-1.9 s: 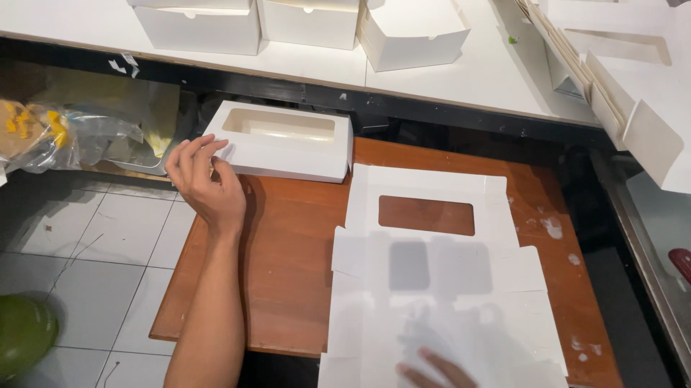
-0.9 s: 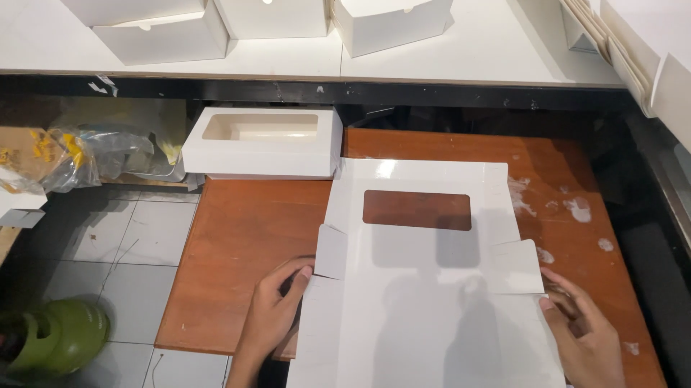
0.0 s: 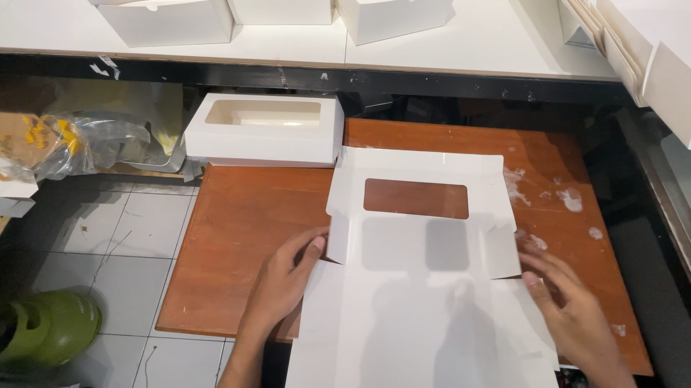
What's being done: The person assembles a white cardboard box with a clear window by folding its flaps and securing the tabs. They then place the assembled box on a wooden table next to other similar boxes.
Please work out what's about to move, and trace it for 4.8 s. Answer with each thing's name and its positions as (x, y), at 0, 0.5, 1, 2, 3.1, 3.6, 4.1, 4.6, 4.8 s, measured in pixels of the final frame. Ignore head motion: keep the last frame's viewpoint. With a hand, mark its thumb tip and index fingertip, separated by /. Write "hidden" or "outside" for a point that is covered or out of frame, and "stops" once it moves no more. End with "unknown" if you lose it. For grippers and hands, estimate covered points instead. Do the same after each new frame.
white cardboard box blank with clear window: (417, 269) (417, 281) (416, 265) (417, 266) (418, 277) (414, 287) (419, 282) (413, 276) (410, 256)
left hand: (317, 241)/(334, 229) (310, 292)/(318, 297) (297, 241)/(305, 227) (343, 269)/(338, 252) (327, 270)/(329, 231) (280, 258)/(340, 222) (337, 305)/(335, 219) (327, 224)/(292, 209) (346, 250)/(333, 242)
right hand: (522, 275)/(518, 255) (406, 261)/(388, 243) (503, 236)/(506, 219) (516, 270)/(525, 289) (503, 274)/(522, 248) (485, 303)/(496, 246) (498, 285)/(502, 236) (506, 273)/(538, 236) (508, 270)/(516, 253)

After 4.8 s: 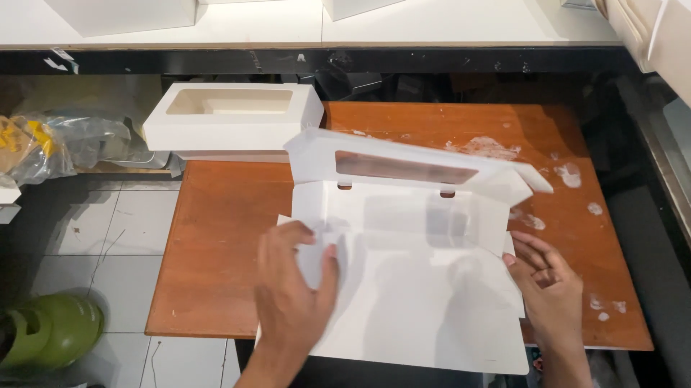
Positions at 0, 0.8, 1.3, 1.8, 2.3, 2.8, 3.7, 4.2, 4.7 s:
white cardboard box blank with clear window: (402, 248) (395, 231) (390, 266) (383, 259) (379, 265) (379, 258) (387, 243) (387, 244) (394, 241)
left hand: (330, 248)/(316, 241) (476, 232)/(477, 208) (487, 268)/(482, 256) (471, 263)/(453, 271) (464, 277)/(449, 280) (477, 264)/(474, 249) (475, 258)/(475, 253) (472, 254)/(474, 252) (480, 252)/(481, 252)
right hand: (505, 255)/(514, 236) (518, 260)/(517, 253) (502, 263)/(500, 258) (488, 266)/(492, 247) (487, 269)/(496, 254) (482, 273)/(494, 246) (488, 258)/(491, 251) (486, 254)/(489, 251) (490, 251)/(495, 260)

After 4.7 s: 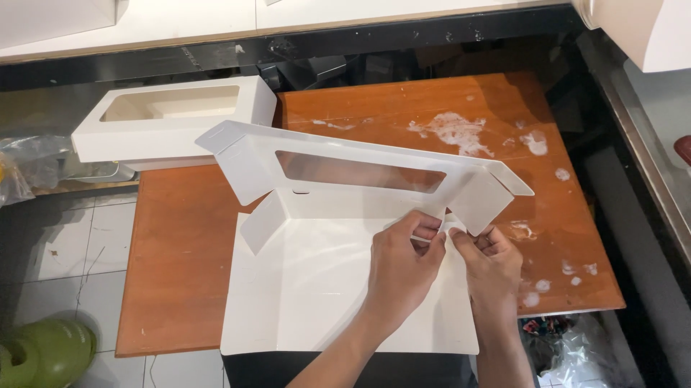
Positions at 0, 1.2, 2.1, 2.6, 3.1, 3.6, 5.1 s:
white cardboard box blank with clear window: (356, 232) (374, 239) (352, 245) (355, 234) (351, 241) (351, 236) (381, 221)
left hand: (441, 234)/(443, 233) (464, 234)/(463, 227) (445, 229)/(442, 224) (442, 242)/(440, 231) (437, 242)/(437, 241) (440, 246)/(440, 236) (397, 255)/(392, 254)
right hand: (455, 231)/(461, 240) (463, 226)/(464, 225) (453, 222)/(445, 224) (455, 221)/(447, 223) (450, 247)/(442, 239) (453, 224)/(451, 224) (471, 216)/(476, 216)

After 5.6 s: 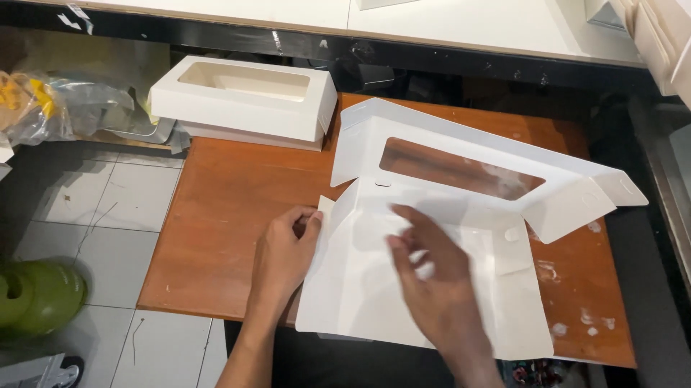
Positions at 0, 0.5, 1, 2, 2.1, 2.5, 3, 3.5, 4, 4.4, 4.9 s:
white cardboard box blank with clear window: (432, 221) (432, 237) (431, 241) (418, 240) (421, 240) (431, 241) (441, 225) (452, 240) (420, 214) (402, 208) (401, 211)
left hand: (313, 217)/(323, 221) (322, 220)/(331, 225) (335, 232)/(344, 234) (333, 221)/(339, 237) (335, 225)/(344, 231) (350, 224)/(342, 225) (346, 219)/(333, 215) (351, 215)/(347, 204) (327, 191)/(321, 200) (312, 191)/(305, 202) (312, 189)/(300, 201)
right hand: (402, 240)/(399, 212) (361, 226)/(362, 200) (358, 222)/(362, 216) (359, 218)/(358, 216) (362, 221)/(361, 214) (364, 218)/(360, 224) (356, 220)/(355, 218) (364, 214)/(360, 218) (353, 216)/(350, 211) (463, 257)/(468, 248) (496, 233)/(495, 220)

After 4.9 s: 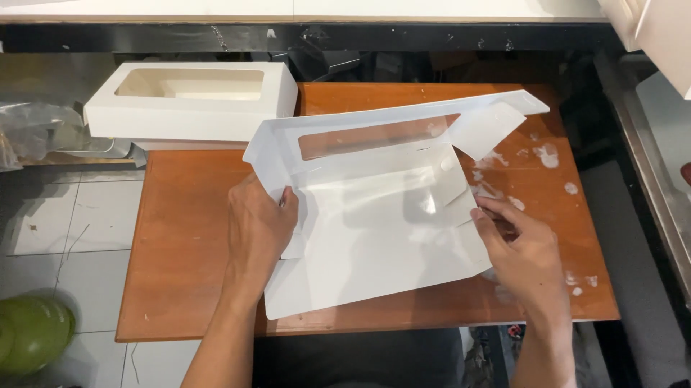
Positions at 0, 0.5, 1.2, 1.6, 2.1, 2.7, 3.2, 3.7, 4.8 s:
white cardboard box blank with clear window: (378, 203) (381, 203) (388, 204) (382, 193) (376, 184) (376, 188) (374, 187) (378, 182) (357, 174)
left hand: (282, 192)/(270, 207) (281, 215)/(270, 185) (290, 259)/(283, 227) (306, 277)/(292, 245) (286, 276)/(291, 253) (273, 239)/(267, 242) (274, 231)/(251, 207) (287, 202)/(283, 225) (278, 188)/(254, 225)
right hand: (476, 214)/(474, 200) (479, 239)/(494, 211) (490, 260)/(495, 261) (480, 226)/(490, 201) (466, 216)/(465, 193) (468, 218)/(467, 195) (465, 217)/(466, 195) (474, 199)/(461, 180) (404, 216)/(418, 202)

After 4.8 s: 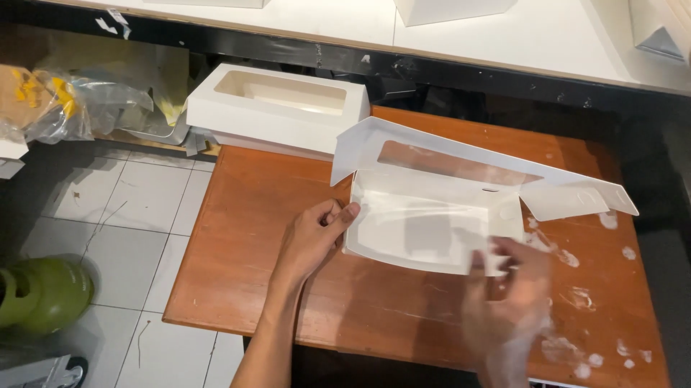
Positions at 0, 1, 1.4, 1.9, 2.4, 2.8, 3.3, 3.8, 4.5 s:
white cardboard box blank with clear window: (437, 205) (409, 213) (418, 212) (425, 205) (425, 211) (424, 213) (417, 208) (412, 211) (405, 209)
left hand: (357, 205)/(328, 236) (334, 260)/(325, 239) (328, 244)/(326, 228) (324, 226)/(327, 234) (325, 227)/(336, 237) (323, 228)/(320, 242) (326, 228)/(331, 241) (324, 229)/(319, 244) (322, 226)/(313, 245)
right hand: (476, 254)/(492, 242) (345, 241)/(344, 250) (335, 241)/(335, 248) (343, 236)/(345, 253) (342, 235)/(340, 250) (341, 239)/(339, 254) (343, 233)/(341, 246) (343, 234)/(340, 247) (335, 235)/(337, 246)

